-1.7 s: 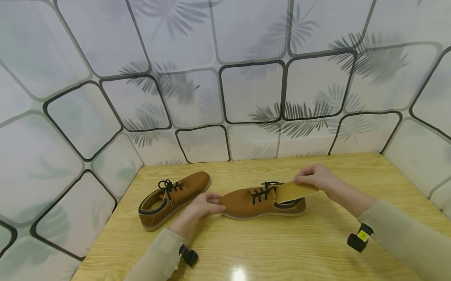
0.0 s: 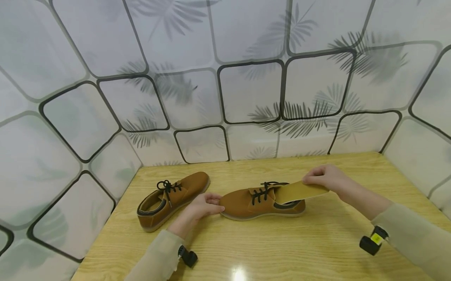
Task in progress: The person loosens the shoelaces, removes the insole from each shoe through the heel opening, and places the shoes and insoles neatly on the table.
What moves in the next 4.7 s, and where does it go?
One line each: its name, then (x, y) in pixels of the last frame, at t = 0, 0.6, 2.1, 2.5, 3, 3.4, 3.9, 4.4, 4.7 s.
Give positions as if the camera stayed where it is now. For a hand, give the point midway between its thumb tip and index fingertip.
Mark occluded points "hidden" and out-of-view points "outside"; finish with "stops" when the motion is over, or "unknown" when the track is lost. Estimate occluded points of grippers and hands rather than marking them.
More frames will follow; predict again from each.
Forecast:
tan insole: (295, 192) (297, 191) (301, 190) (302, 190) (305, 190) (307, 189) (310, 189) (313, 188) (315, 188)
right hand: (301, 180) (304, 180) (310, 179) (312, 179) (315, 179) (317, 178) (321, 178) (326, 177) (329, 178)

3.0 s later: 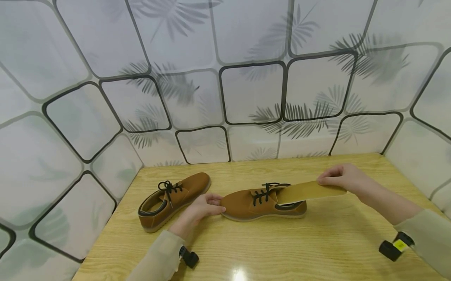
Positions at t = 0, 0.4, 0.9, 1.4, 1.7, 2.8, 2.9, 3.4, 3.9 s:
tan insole: (306, 190) (308, 190) (311, 190) (314, 189) (317, 189) (325, 187) (327, 187) (333, 187) (337, 187)
right hand: (316, 180) (318, 179) (322, 179) (328, 178) (330, 179) (343, 177) (344, 176) (354, 177) (355, 177)

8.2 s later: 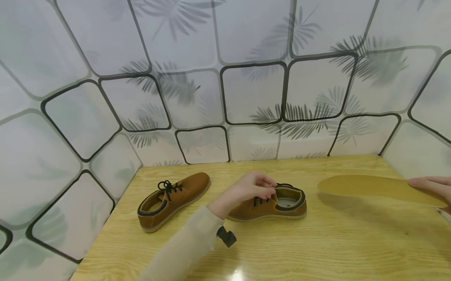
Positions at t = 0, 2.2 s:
left hand: (276, 188) (300, 201)

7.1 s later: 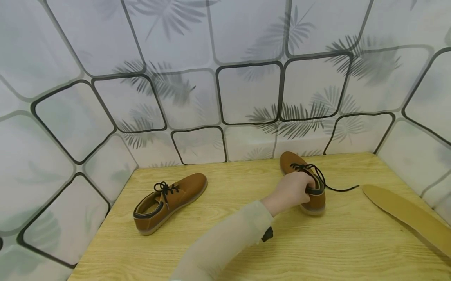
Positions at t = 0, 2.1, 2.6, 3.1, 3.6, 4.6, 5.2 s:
left hand: (311, 195) (295, 181) (283, 179) (271, 178) (258, 176) (231, 173) (219, 171)

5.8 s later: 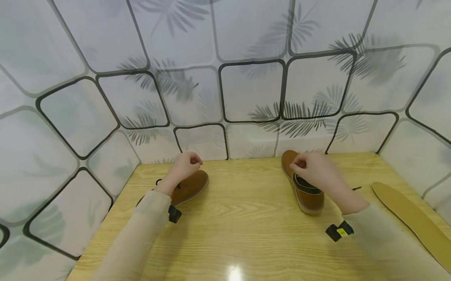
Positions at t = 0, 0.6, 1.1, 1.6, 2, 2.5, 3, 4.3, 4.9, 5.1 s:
left hand: (201, 164) (183, 165) (167, 167) (157, 176) (150, 183) (147, 189) (149, 188) (156, 194) (160, 199) (162, 201)
right hand: (292, 167) (268, 173) (253, 178) (240, 182) (227, 188) (212, 197) (196, 208) (180, 209) (182, 201) (183, 200)

